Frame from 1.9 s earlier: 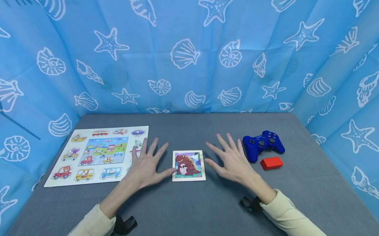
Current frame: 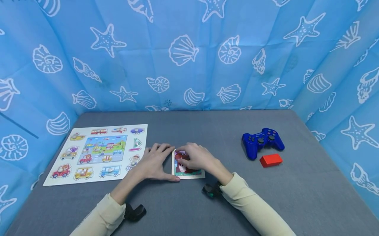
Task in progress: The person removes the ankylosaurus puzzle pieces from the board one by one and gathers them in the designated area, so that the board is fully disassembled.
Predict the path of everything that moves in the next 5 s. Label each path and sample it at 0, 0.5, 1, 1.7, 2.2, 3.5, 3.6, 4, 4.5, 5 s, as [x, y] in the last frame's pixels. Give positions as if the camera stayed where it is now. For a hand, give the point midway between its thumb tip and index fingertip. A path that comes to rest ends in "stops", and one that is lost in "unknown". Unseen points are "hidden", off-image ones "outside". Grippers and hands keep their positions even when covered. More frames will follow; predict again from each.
purple and red corner puzzle piece: [178, 155] [179, 153] [179, 153] [179, 153] [179, 153] [180, 153] [181, 151] [190, 148] [202, 146] [204, 147]
right hand: [181, 157] [179, 155] [179, 155] [179, 156] [179, 156] [183, 152] [185, 151] [194, 148] [205, 146] [207, 147]

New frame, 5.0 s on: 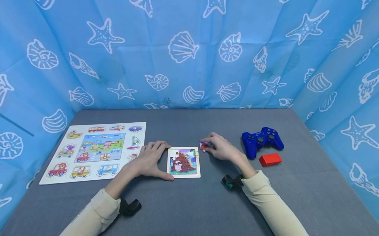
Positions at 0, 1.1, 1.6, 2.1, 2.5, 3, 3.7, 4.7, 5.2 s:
right hand: [207, 146] [200, 148] [188, 154] [184, 155] [182, 157] [182, 157] [182, 155] [186, 153] [185, 153]

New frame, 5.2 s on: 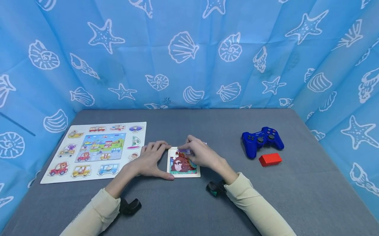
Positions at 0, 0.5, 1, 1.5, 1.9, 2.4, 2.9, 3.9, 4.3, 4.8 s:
puzzle piece with orange spikes: [184, 152] [185, 153] [185, 152] [189, 150] [202, 146] [214, 145] stops
right hand: [185, 153] [185, 153] [184, 153] [191, 150] [205, 146] [216, 145] [217, 147] [204, 146] [194, 150] [189, 156]

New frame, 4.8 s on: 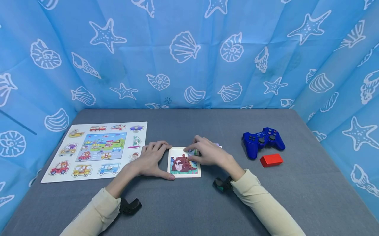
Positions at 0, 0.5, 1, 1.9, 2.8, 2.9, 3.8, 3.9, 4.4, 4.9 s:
green and purple corner puzzle piece: [194, 153] [193, 152] [193, 153] [193, 153] [191, 153] [190, 153] [194, 150] [198, 149] [219, 145] [225, 148]
right hand: [190, 156] [190, 156] [190, 158] [191, 158] [191, 154] [192, 154] [198, 148] [201, 147] [221, 144] [228, 147]

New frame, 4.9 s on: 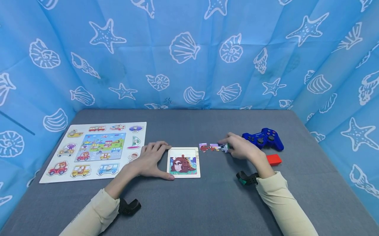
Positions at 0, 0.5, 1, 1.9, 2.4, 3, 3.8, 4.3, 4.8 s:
right hand: [227, 147] [227, 148] [226, 146] [198, 147] [180, 157] [176, 163] stops

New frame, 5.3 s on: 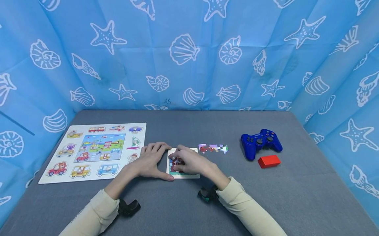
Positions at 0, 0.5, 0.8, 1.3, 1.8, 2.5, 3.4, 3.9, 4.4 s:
puzzle piece with dinosaur face: [175, 161] [175, 161] [175, 160] [177, 158] [185, 156] [200, 157] [205, 157] stops
right hand: [174, 163] [174, 163] [174, 162] [177, 159] [186, 157] [200, 157] [205, 159] stops

